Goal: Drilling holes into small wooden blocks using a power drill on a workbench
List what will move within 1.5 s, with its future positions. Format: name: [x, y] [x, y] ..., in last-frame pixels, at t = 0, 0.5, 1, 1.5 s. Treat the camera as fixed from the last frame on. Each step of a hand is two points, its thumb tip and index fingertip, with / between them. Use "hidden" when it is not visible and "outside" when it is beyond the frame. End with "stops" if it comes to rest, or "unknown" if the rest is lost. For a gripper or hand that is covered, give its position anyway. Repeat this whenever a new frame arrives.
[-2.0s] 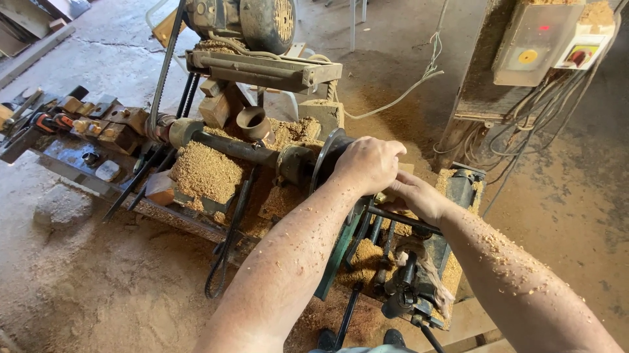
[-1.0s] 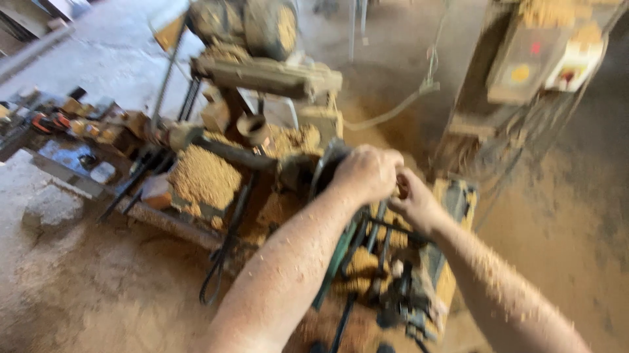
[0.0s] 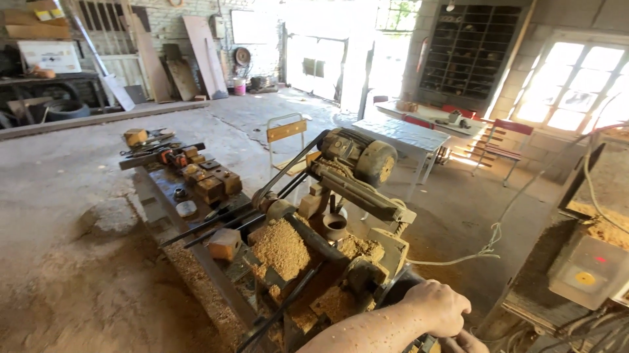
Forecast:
left hand: [455, 316]/[471, 314] [446, 339]/[454, 334] unknown
right hand: [438, 337]/[440, 334] [456, 338]/[453, 326] unknown

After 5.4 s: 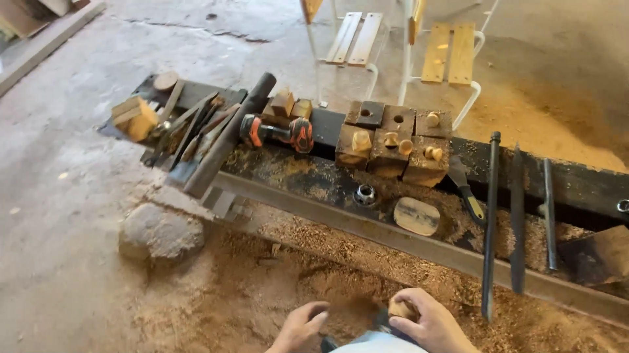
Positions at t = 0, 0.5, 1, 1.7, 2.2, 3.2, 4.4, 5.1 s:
turned wooden knob with square base: [400, 310] [380, 225] [324, 182] [336, 124] [364, 108] stops
small wooden block: [282, 103] [282, 103] [282, 103] [282, 103] [282, 103] [286, 97] [296, 156] [303, 164]
left hand: [325, 314]/[330, 305] [299, 278]/[309, 274] [255, 213]/[267, 212] [262, 206]/[267, 204] [268, 211]/[273, 205] [289, 91]/[281, 77] [264, 126]/[273, 105] [280, 128]/[291, 149]
right hand: [393, 322]/[392, 306] [370, 227]/[369, 219] [312, 176]/[313, 165] [318, 117]/[315, 114] [349, 100]/[354, 92] [362, 191]/[366, 184] [283, 150]/[298, 126] [301, 132]/[303, 130]

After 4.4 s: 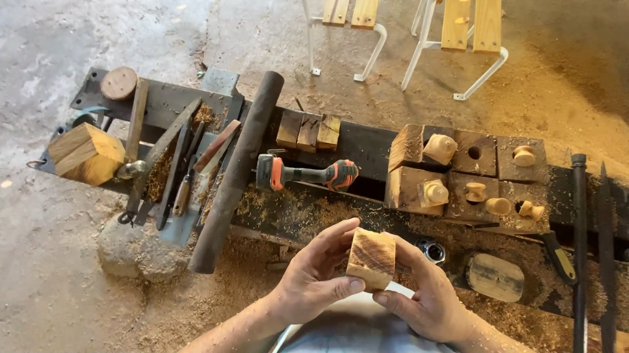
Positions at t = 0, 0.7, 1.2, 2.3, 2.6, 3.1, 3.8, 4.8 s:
small wooden block: [371, 258] [371, 252] [370, 252] [366, 253] [363, 245] [372, 246] [366, 234] [369, 234]
left hand: [360, 285]/[357, 223] [351, 229]/[369, 258] [346, 229]/[368, 261] [362, 272]/[351, 236] [366, 269]/[351, 230] [367, 265]/[362, 232] [368, 250]/[361, 216] [365, 247]/[360, 219]
right hand: [379, 295]/[387, 235] [406, 264]/[386, 229] [400, 259]/[380, 232] [378, 271]/[374, 237] [385, 268]/[379, 244] [392, 269]/[387, 243] [387, 279]/[381, 259] [366, 301]/[363, 281]

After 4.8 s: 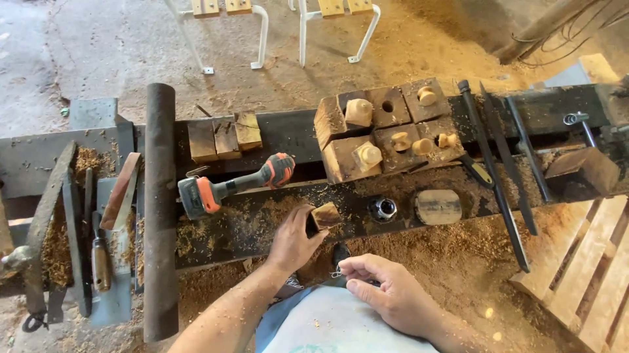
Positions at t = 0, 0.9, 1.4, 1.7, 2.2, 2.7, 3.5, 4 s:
small wooden block: [324, 217] [335, 214] [338, 212] [338, 210] [346, 210] [335, 211] stops
orange and black cordless drill: [237, 184] [237, 184] [237, 184] [237, 184] [237, 184] [243, 181] [226, 178] [225, 193]
left hand: [326, 232]/[311, 207] [347, 226]/[326, 212] [351, 225]/[333, 213] [347, 224]/[325, 207] [330, 244]/[319, 219] [262, 195]/[261, 167] [274, 192]/[250, 192] [286, 204]/[257, 205]
right hand: [349, 285]/[339, 267] [459, 257]/[438, 247] [450, 244]/[432, 237] [429, 245]/[412, 238] [354, 240]/[361, 199] [326, 227]/[341, 198] [331, 226]/[344, 200] [331, 230]/[341, 200]

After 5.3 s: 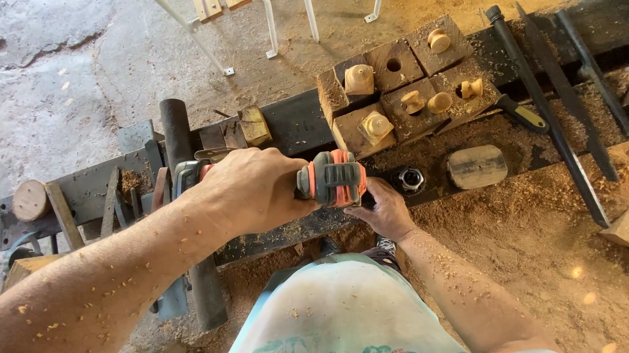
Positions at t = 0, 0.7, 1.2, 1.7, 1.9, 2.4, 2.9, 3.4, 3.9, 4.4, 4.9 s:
orange and black cordless drill: [290, 180] [289, 181] [288, 181] [311, 178] [318, 182] [317, 181] [318, 177] [319, 173] [307, 179] [306, 176] [307, 173]
left hand: [309, 199]/[297, 198] [309, 203]/[305, 195] [309, 199]/[302, 195] [313, 197]/[308, 199] [316, 197]/[309, 196] [309, 196]/[302, 195] [304, 192]/[299, 192] [298, 183]/[302, 188] [307, 195]/[300, 189] [305, 185]/[301, 185] [306, 179]/[300, 183]
right hand: [344, 210]/[351, 180] [346, 210]/[353, 181] [343, 210]/[349, 179] [337, 203]/[342, 184] [343, 200]/[348, 175] [344, 207]/[347, 188] [335, 208]/[337, 198] [335, 203]/[336, 193] [337, 201]/[339, 195] [341, 197]/[345, 186] [338, 195]/[344, 180]

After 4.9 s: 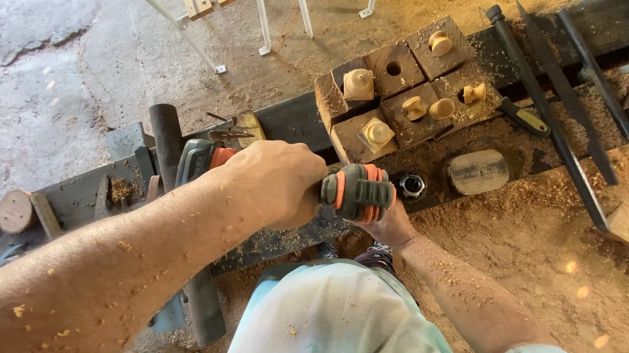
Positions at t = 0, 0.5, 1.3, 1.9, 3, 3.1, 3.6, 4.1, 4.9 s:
small wooden block: hidden hidden [341, 209] [344, 207] hidden hidden hidden hidden [353, 201]
orange and black cordless drill: [307, 184] [315, 184] [310, 178] [325, 174] [302, 188] [302, 187] [305, 192] [306, 193] [291, 201]
left hand: [306, 196]/[300, 200] [312, 200]/[306, 200] [308, 188]/[300, 196] [321, 187]/[312, 190] [309, 207]/[302, 206] [309, 206]/[303, 205] [309, 212]/[306, 211] [311, 215]/[308, 214] [302, 222]/[292, 225]
right hand: [338, 206]/[345, 190] [337, 198]/[350, 201] [345, 214]/[348, 203] [335, 215]/[342, 204] [345, 214]/[352, 191] [344, 214]/[352, 192] [347, 209]/[351, 188] [347, 209]/[351, 193] [343, 216]/[350, 183]

